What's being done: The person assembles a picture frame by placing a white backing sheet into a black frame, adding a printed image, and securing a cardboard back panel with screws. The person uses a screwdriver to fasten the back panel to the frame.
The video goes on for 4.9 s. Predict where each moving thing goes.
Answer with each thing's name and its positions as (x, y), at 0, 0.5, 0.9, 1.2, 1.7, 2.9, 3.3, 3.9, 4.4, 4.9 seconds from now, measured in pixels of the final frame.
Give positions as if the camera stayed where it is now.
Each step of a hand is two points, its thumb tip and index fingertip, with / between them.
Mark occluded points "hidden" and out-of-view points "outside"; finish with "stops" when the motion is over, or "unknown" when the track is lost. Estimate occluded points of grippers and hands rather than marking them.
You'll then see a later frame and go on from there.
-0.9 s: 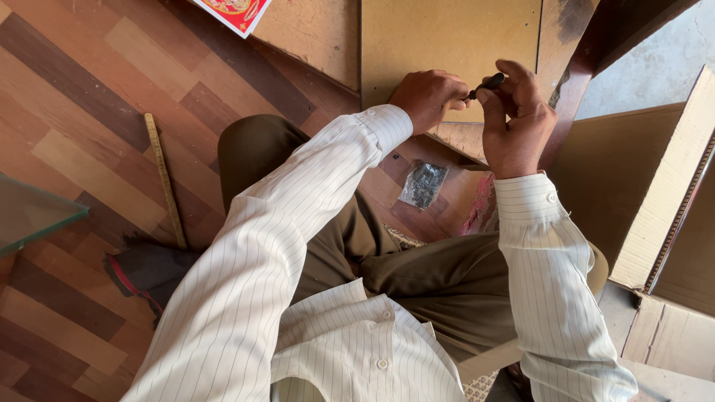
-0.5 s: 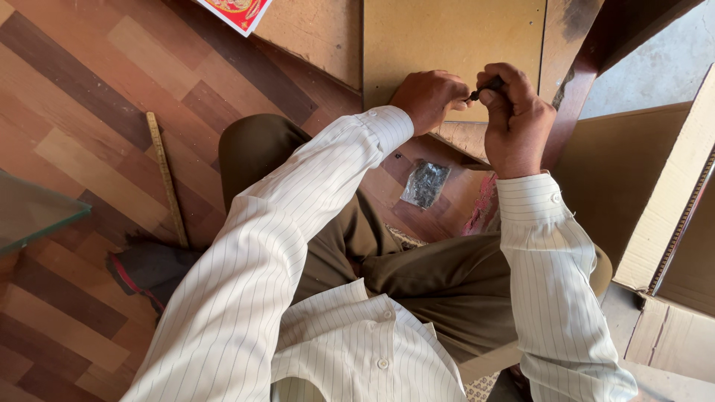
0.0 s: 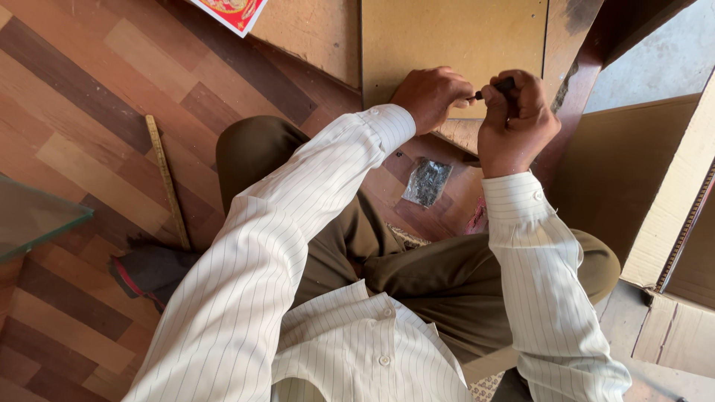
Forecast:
picture frame with brown back panel: (452, 47) (453, 21) (452, 18) (447, 39) (428, 26) stops
black-handled screwdriver: (496, 88) (568, 109) (479, 132) (525, 123) (496, 144) (466, 163) (490, 150) (482, 151) (483, 150) (536, 151)
left hand: (465, 100)/(464, 104) (446, 74)/(451, 61) (380, 63)/(361, 40) (421, 137)/(404, 133) (382, 138)/(382, 136) (392, 153)/(392, 149) (419, 148)/(420, 149) (441, 128)/(445, 124) (444, 126)/(444, 122) (444, 121)/(447, 115)
right hand: (494, 87)/(502, 80) (548, 97)/(560, 93) (470, 127)/(469, 123) (505, 122)/(517, 104) (483, 142)/(495, 130) (455, 157)/(458, 152) (472, 133)/(476, 137) (465, 136)/(470, 141) (467, 135)/(471, 140) (539, 141)/(560, 125)

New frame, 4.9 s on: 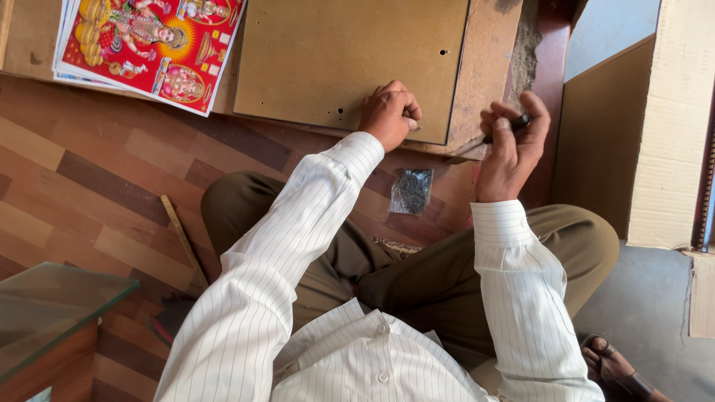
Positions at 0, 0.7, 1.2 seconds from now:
black-handled screwdriver: (503, 131) (465, 120) (454, 113)
right hand: (500, 119)/(518, 97) (465, 121)/(488, 86) (456, 112)/(471, 78)

